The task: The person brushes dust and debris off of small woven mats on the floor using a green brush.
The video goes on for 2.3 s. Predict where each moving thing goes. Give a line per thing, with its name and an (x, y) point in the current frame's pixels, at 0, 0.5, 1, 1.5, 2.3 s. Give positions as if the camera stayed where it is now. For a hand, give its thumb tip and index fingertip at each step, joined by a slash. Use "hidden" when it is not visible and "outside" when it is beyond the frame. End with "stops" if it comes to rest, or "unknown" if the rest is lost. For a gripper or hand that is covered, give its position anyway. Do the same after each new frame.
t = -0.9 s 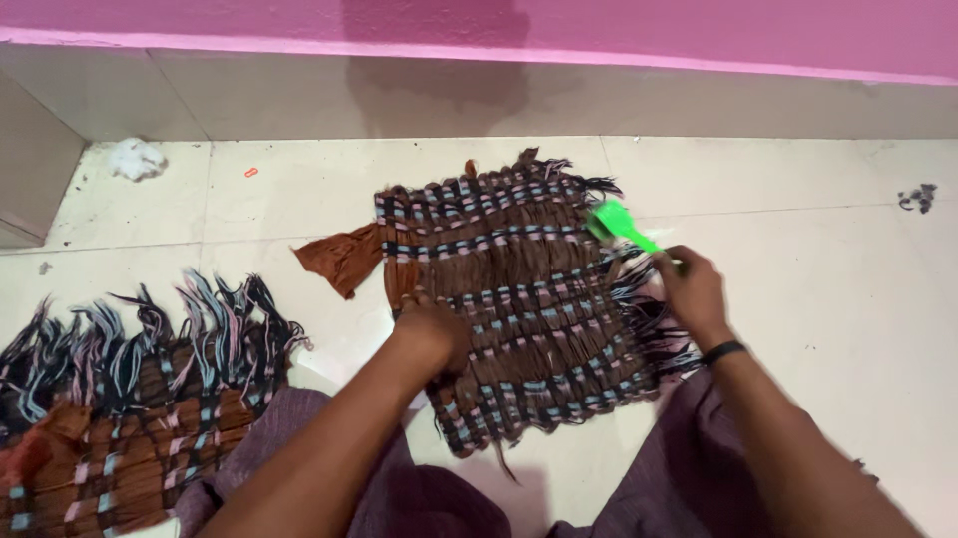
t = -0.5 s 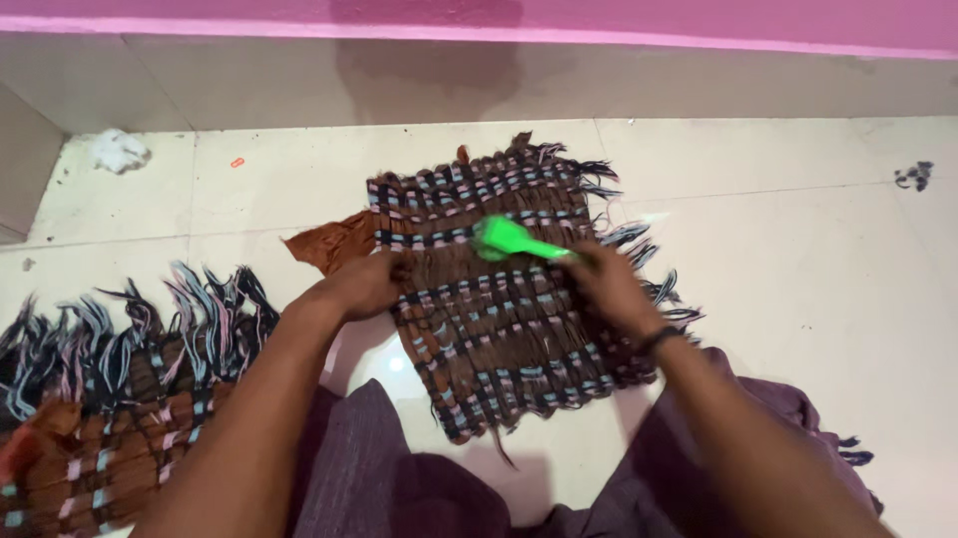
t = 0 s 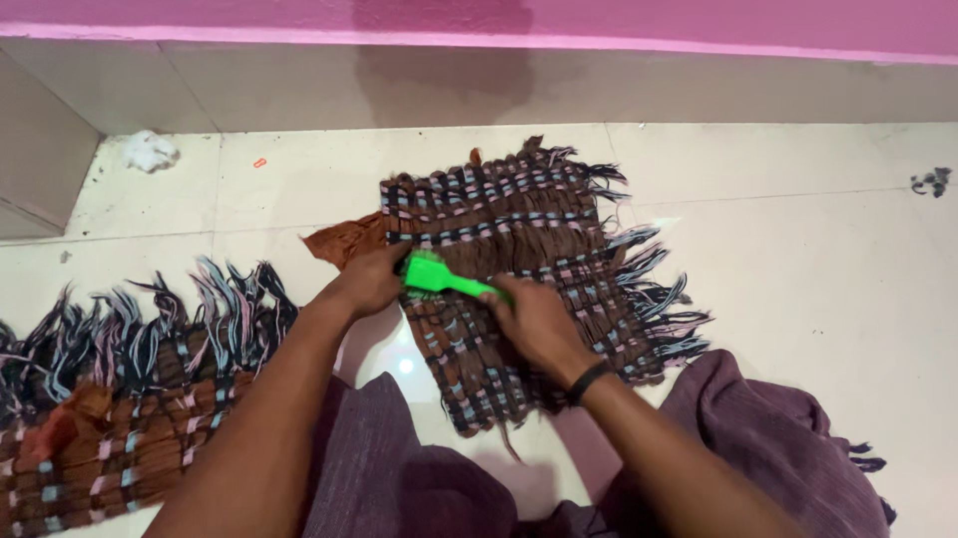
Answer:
green brush: (448, 279) (517, 295) (617, 292) (660, 300) (471, 404)
left hand: (405, 279)/(409, 244) (413, 285)/(423, 275) (417, 307)/(428, 296) (433, 313)/(426, 300) (439, 362)/(435, 333)
right hand: (495, 298)/(502, 290) (563, 331)/(567, 315) (649, 330)/(657, 323) (685, 328)/(686, 325) (525, 418)/(528, 399)

